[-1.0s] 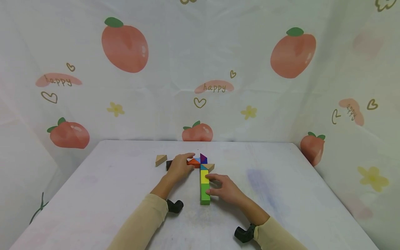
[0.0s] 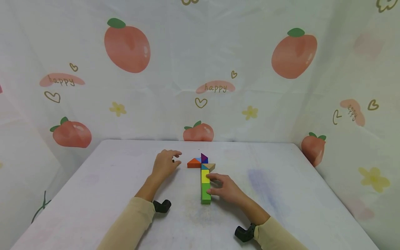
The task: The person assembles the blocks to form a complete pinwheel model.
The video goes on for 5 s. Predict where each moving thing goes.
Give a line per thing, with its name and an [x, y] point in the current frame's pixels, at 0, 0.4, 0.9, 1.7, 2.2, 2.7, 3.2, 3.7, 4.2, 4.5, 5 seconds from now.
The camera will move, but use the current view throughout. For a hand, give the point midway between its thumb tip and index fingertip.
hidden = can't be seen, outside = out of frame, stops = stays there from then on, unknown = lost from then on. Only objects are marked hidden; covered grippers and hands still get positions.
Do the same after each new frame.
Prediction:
dark brown triangular block: [173, 161] [173, 161] [171, 162] [173, 163] [179, 161] [186, 163] [193, 169] [193, 170] [194, 170] [196, 169] [197, 167]
left hand: [179, 159] [172, 160] [170, 161] [172, 161] [178, 160] [188, 164] [193, 169] [193, 171] [192, 172] [193, 171] [194, 170]

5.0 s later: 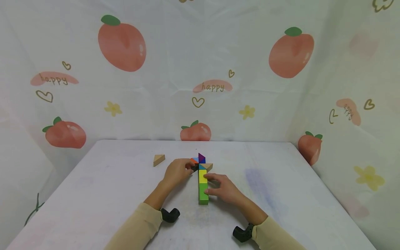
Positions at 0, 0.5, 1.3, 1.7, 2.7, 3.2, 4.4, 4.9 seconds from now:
natural wood triangular block: [159, 159] [159, 159] [159, 159] [159, 159] [159, 159] [160, 159] [172, 157] [181, 162]
left hand: [192, 170] [193, 170] [186, 164] [176, 160] [159, 155] [157, 156] [170, 156] [179, 160]

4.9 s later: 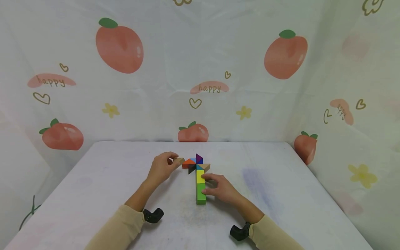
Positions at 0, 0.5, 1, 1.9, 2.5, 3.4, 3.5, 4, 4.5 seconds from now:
natural wood triangular block: [178, 162] [185, 170] [187, 175] [188, 177] [192, 177] [192, 175] stops
left hand: [176, 161] [183, 169] [185, 175] [190, 180] [193, 181] [194, 178] stops

